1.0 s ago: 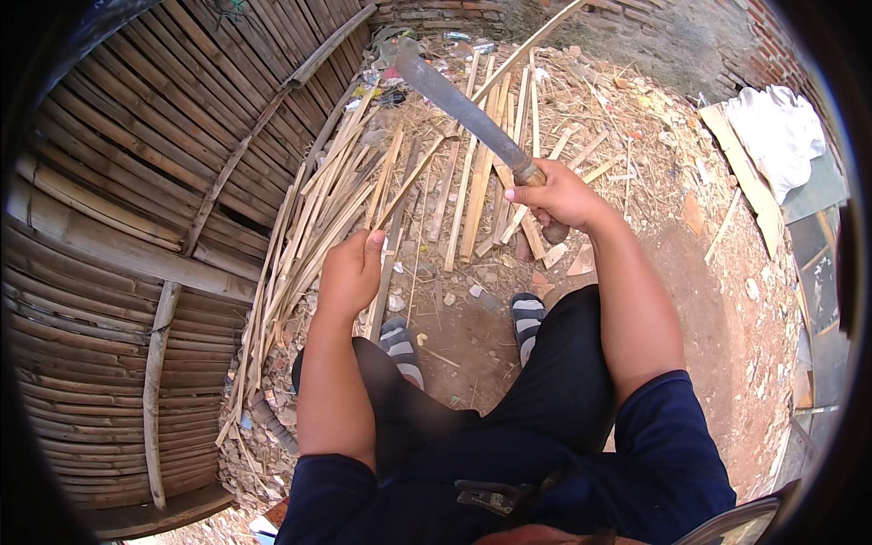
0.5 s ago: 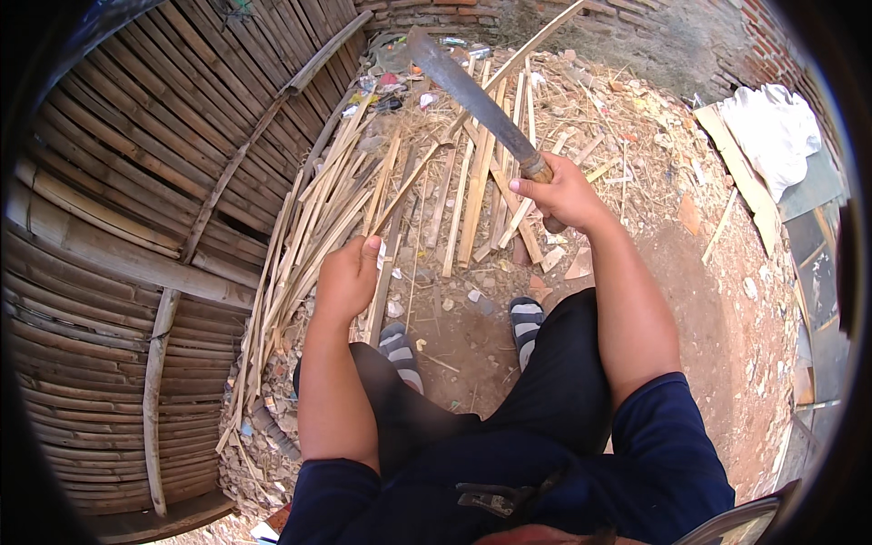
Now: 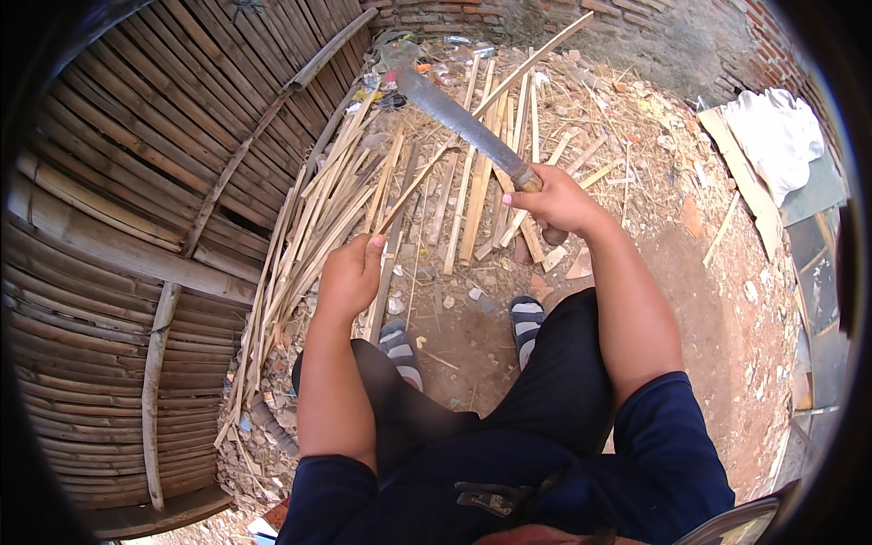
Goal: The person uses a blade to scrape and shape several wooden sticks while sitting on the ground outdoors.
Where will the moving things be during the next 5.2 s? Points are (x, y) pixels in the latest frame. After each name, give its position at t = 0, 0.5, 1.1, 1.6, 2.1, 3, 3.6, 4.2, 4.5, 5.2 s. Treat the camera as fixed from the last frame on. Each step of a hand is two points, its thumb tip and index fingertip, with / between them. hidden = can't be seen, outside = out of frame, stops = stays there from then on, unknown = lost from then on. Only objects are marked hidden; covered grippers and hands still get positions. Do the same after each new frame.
machete with wooden handle: (477, 134) (478, 134) (482, 138) (487, 144) (483, 140) (501, 115) (488, 136) (528, 92) (475, 144) (496, 114)
right hand: (503, 200)/(518, 192) (506, 200)/(520, 193) (513, 206)/(524, 200) (516, 209)/(526, 202) (515, 211)/(525, 201) (520, 196)/(532, 190) (517, 204)/(530, 198) (528, 170)/(542, 169) (510, 204)/(524, 195) (519, 200)/(531, 189)

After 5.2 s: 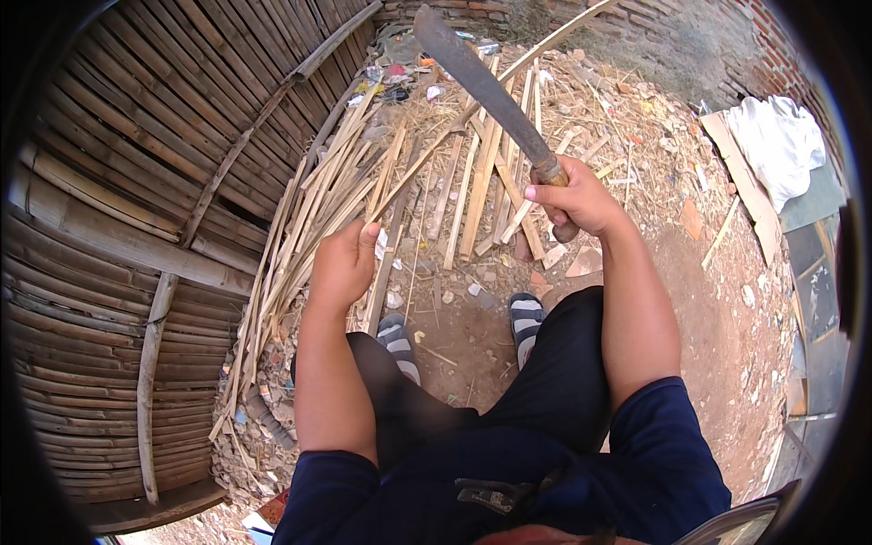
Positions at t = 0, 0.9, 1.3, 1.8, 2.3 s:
machete with wooden handle: (504, 109) (470, 140) (480, 117) (462, 126) (454, 142)
long bamboo strip: (458, 123) (449, 123) (431, 112) (435, 107) (453, 120)
left hand: (377, 223)/(362, 245) (376, 223)/(364, 245) (374, 221)/(379, 253) (379, 222)/(392, 259) (384, 228)/(400, 257)
right hand: (525, 196)/(537, 186) (516, 194)/(529, 181) (518, 179)/(536, 171) (532, 166)/(548, 149) (536, 168)/(539, 150)

